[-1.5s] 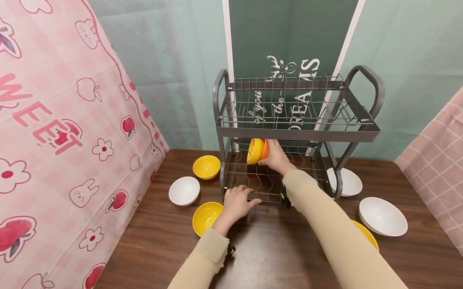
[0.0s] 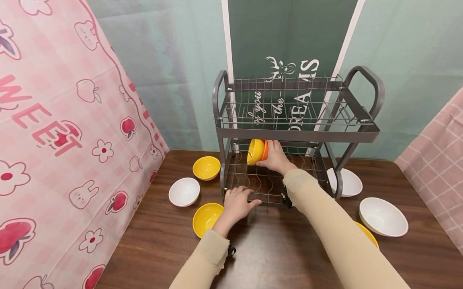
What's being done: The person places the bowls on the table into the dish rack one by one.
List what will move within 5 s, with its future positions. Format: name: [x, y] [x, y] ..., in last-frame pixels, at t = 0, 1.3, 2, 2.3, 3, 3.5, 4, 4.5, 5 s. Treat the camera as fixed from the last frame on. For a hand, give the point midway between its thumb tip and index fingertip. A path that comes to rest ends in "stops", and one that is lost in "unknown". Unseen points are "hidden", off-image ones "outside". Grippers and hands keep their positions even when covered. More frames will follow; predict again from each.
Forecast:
yellow bowl: [368, 235] [368, 235] [368, 235] [368, 235] [368, 235] [368, 235] [368, 235] [356, 241] [356, 241]
right hand: [267, 151] [279, 163] [287, 177] unknown

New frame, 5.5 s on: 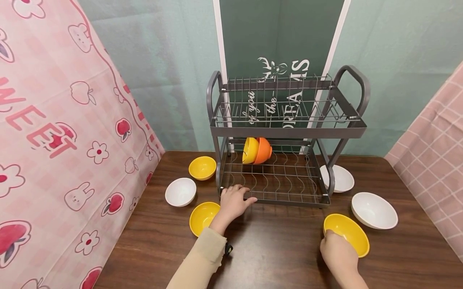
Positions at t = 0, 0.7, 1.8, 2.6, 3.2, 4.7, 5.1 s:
yellow bowl: [347, 234] [339, 228] [292, 211] [277, 201] [274, 196] [276, 198] [278, 197]
left hand: [258, 196] [259, 196] [276, 206] [266, 201] [263, 197] [271, 204] [269, 202]
right hand: [335, 244] [328, 236] [280, 229] [275, 216] [290, 204] [285, 205] [285, 203]

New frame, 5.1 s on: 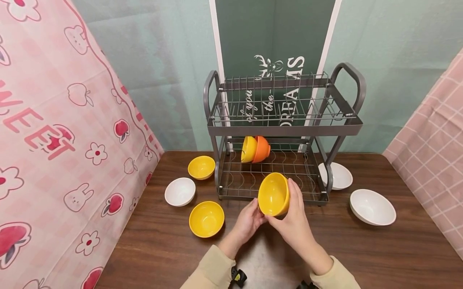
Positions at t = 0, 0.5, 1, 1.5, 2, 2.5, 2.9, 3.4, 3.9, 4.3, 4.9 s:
yellow bowl: [274, 194] [278, 190] [282, 183] [286, 174] [283, 167] [281, 161] [277, 160] [275, 158] [272, 155] [272, 152] [270, 149]
left hand: [268, 200] [259, 191] [259, 195] stops
right hand: [283, 200] [287, 196] [291, 188] [294, 176] [291, 169] [289, 163] [285, 160] [282, 158] [278, 155] [278, 152] [274, 150]

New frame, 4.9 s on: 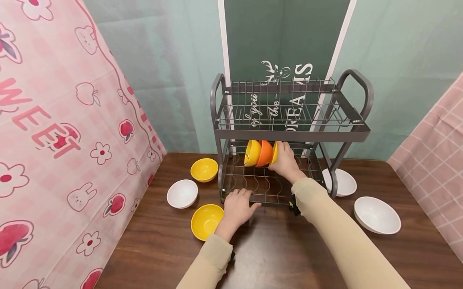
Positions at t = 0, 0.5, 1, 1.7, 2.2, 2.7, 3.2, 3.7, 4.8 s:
right hand: [279, 154] [277, 153] [276, 150] [276, 151] [277, 152] [277, 152] [278, 152] [286, 155] [305, 171]

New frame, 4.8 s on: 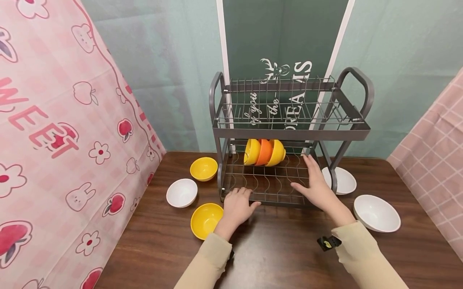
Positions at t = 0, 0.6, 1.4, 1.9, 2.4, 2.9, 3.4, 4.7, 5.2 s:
white bowl: [378, 213] [378, 213] [378, 213] [378, 213] [378, 213] [380, 215] [379, 216] [377, 205] [369, 199]
right hand: [304, 170] [321, 177] [360, 186] [370, 199] [369, 209] [365, 214] [366, 219] [363, 212] [353, 206]

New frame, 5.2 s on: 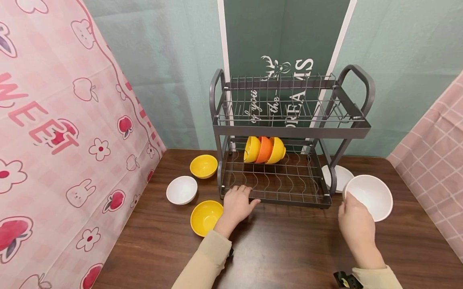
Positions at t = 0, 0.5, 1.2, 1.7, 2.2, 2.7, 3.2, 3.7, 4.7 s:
white bowl: [368, 197] [356, 197] [333, 193] [299, 196] [285, 197] [282, 195] [269, 187] stops
left hand: [260, 196] [260, 195] [264, 191] [270, 191] [272, 192] [270, 194] [257, 188] [262, 191] [264, 190]
right hand: [353, 204] [342, 204] [320, 199] [290, 207] [276, 211] [275, 213] [284, 199] [285, 200] [280, 193]

